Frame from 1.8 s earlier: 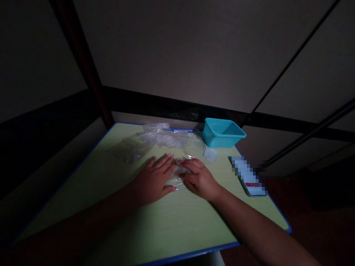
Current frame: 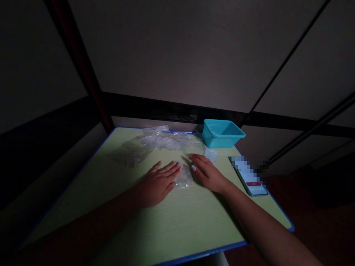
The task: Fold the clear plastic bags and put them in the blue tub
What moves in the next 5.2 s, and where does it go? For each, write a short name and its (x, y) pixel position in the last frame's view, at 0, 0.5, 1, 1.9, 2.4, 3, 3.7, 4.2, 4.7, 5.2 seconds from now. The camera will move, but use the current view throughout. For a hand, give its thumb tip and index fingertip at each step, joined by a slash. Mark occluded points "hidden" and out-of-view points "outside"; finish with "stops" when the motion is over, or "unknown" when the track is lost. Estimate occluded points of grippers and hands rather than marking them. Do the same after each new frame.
small clear plastic bag: (182, 177) (181, 175) (179, 174) (178, 170) (177, 168) (178, 169) (178, 171) (176, 170) (174, 168) (180, 174)
left hand: (173, 183)/(182, 171) (171, 182)/(181, 170) (169, 180)/(178, 170) (167, 178)/(174, 164) (167, 176)/(174, 164) (167, 175)/(174, 165) (169, 180)/(177, 169) (169, 182)/(177, 169) (167, 183)/(173, 169) (172, 189)/(183, 171)
right hand: (193, 170)/(188, 158) (190, 184)/(184, 160) (191, 180)/(184, 159) (184, 189)/(179, 181) (186, 189)/(177, 181) (185, 191)/(173, 180) (179, 186)/(180, 165) (176, 181)/(179, 161) (178, 196)/(176, 169) (179, 206)/(172, 179)

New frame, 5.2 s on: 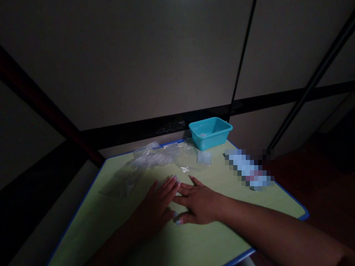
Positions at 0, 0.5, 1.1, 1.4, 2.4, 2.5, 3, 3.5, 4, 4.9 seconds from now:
small clear plastic bag: (175, 189) (172, 191) (171, 189) (177, 192) (175, 195) (173, 199) (171, 201) (173, 199) (174, 185) (182, 199)
left hand: (171, 208)/(179, 185) (168, 203)/(173, 181) (166, 198)/(164, 180) (170, 202)/(170, 182) (169, 195)/(168, 177) (166, 191)/(167, 174) (172, 195)/(175, 191) (174, 203)/(178, 199) (164, 192)/(171, 184) (178, 216)/(183, 208)
right hand: (178, 226)/(168, 198) (177, 235)/(168, 197) (176, 200)/(171, 185) (181, 178)/(181, 180) (176, 188)/(182, 191) (178, 189)/(182, 192) (176, 186)/(182, 187) (178, 183)/(183, 184) (184, 183)/(180, 185) (190, 180)/(185, 185)

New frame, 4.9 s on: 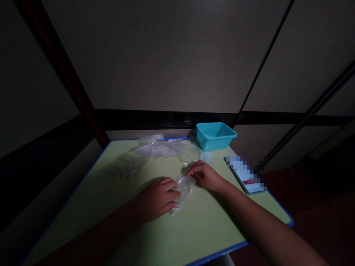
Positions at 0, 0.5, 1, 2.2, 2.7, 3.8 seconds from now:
small clear plastic bag: (182, 191) (182, 188) (181, 186) (178, 189) (181, 183) (180, 184)
left hand: (176, 205)/(182, 199) (177, 206)/(183, 197) (177, 208)/(180, 198) (178, 206)/(176, 199) (184, 218)/(184, 194) (181, 212)/(179, 192)
right hand: (191, 175)/(186, 178) (189, 179)/(184, 171) (180, 190)/(180, 183) (188, 193)/(176, 171) (192, 189)/(181, 167) (183, 187)/(173, 175)

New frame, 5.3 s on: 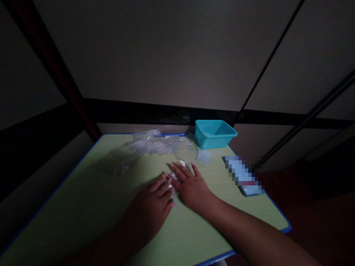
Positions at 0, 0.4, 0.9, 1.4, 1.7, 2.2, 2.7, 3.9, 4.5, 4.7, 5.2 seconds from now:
left hand: (171, 200)/(175, 191) (171, 205)/(174, 194) (173, 205)/(175, 193) (171, 199)/(170, 184) (171, 197)/(174, 181) (174, 206)/(176, 186) (173, 200)/(176, 180) (172, 198)/(175, 180) (172, 200)/(181, 183) (170, 196)/(179, 181) (166, 191)/(177, 179)
right hand: (175, 188)/(166, 177) (189, 190)/(173, 171) (177, 203)/(172, 177) (175, 216)/(169, 183) (174, 222)/(167, 188) (173, 233)/(162, 195) (173, 234)/(164, 195) (179, 253)/(169, 200) (178, 253)/(168, 202) (178, 251)/(168, 202) (183, 251)/(167, 204)

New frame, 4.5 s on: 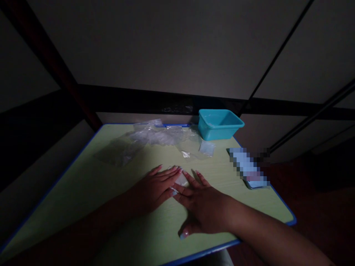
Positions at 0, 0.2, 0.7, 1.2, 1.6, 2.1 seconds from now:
small clear plastic bag: (179, 181) (177, 181) (176, 181) (176, 179) (175, 179) (173, 177)
left hand: (174, 190)/(183, 174) (171, 187)/(181, 172) (168, 181)/(178, 170) (171, 186)/(177, 168) (172, 187)/(176, 166) (172, 183)/(174, 160)
right hand: (180, 241)/(169, 193) (179, 240)/(170, 192) (185, 240)/(169, 195) (189, 163)/(186, 162) (185, 174)/(186, 180) (179, 183)/(182, 185)

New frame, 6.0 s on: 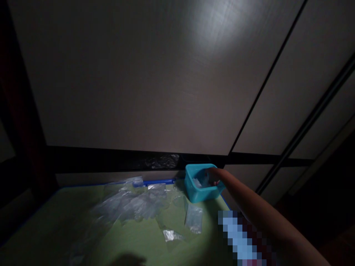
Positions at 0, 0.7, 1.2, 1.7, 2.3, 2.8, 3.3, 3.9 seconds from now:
small clear plastic bag: hidden (208, 181) (211, 188) stops
large clear plastic bag: (94, 229) (94, 229) (94, 229) (94, 220) (81, 217) (83, 220) outside outside
pile of clear plastic bags: (144, 202) (144, 202) (144, 202) (142, 203) (132, 209) (137, 211) (144, 217) (144, 217)

